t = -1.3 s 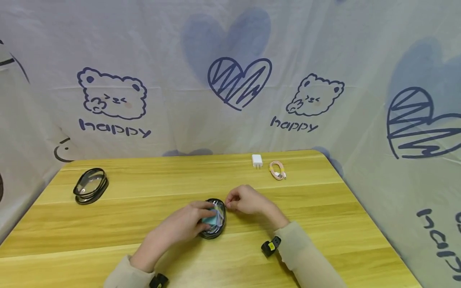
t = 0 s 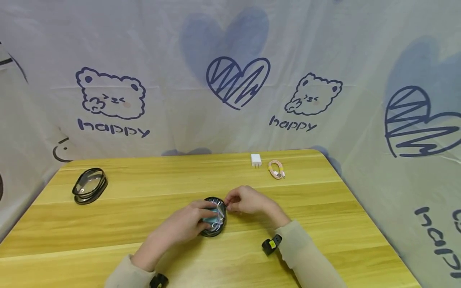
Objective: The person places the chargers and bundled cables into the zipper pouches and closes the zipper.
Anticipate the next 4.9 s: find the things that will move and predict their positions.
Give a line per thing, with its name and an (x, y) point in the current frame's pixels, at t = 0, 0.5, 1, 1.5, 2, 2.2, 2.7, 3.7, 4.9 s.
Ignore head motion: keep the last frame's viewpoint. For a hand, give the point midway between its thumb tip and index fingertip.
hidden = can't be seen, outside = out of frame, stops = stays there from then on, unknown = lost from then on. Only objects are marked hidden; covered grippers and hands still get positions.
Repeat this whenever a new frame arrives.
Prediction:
clear black-edged zipper pouch with blue charger: (213, 217) (211, 217) (211, 217) (210, 209) (210, 185) (209, 178) (207, 170) stops
left hand: (213, 216) (208, 207) (207, 211) (206, 205) (206, 181) (206, 174) (203, 167) (197, 167) (134, 164)
right hand: (225, 204) (220, 207) (216, 211) (215, 202) (214, 180) (214, 175) (211, 167) (211, 163) (172, 164)

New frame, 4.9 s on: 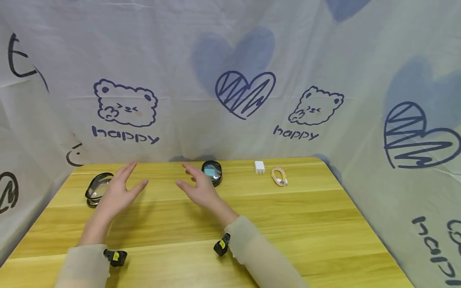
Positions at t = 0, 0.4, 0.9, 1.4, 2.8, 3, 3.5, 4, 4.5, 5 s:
empty clear black-edged zipper pouch: (100, 189) (100, 189) (102, 190) (108, 192) (129, 208) (132, 209) (159, 210) (190, 206) (214, 210) (216, 213)
left hand: (145, 169) (120, 171) (103, 176) (112, 180) (129, 197) (132, 200) (156, 205) (187, 202) (209, 206) (217, 209)
right hand: (181, 170) (163, 177) (150, 188) (141, 191) (135, 203) (139, 204) (163, 205) (193, 204) (214, 208) (217, 212)

